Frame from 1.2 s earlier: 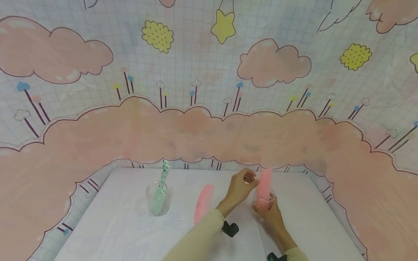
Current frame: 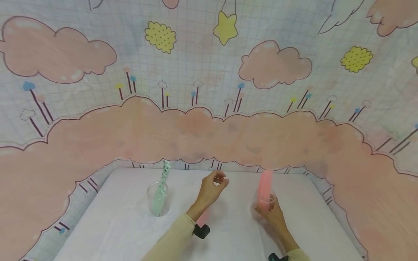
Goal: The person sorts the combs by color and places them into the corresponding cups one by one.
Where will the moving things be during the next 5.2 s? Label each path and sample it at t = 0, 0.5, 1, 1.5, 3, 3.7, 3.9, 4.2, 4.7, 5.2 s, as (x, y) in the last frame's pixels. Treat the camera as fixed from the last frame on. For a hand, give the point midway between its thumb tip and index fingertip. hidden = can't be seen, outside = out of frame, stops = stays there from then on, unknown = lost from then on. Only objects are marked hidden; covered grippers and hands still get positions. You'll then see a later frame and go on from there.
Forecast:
pink plastic comb: (204, 217) (204, 217) (204, 217) (204, 217) (208, 216) (206, 213) (206, 212) (204, 213) (205, 208) (209, 199)
left hand: (222, 178) (207, 184) (198, 191) (199, 195) (202, 201) (202, 201) (201, 200) (199, 198) (200, 192) (201, 186)

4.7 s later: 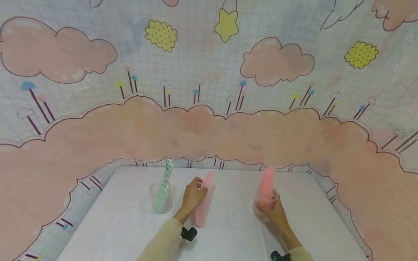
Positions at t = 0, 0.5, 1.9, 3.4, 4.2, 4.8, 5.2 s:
pink plastic comb: (204, 199) (207, 191) (230, 175) (261, 167) (265, 173) (267, 178) (268, 181)
left hand: (201, 185) (202, 179) (224, 168) (254, 161) (259, 167) (260, 170) (262, 173)

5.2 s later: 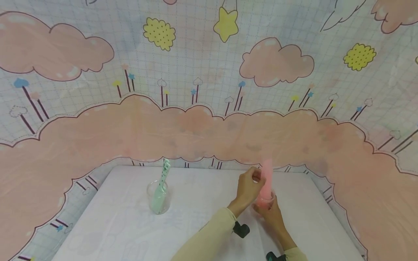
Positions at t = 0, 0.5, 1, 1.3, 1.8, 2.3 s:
left hand: (260, 176) (260, 177) (260, 182) (259, 183) (258, 184) (247, 182)

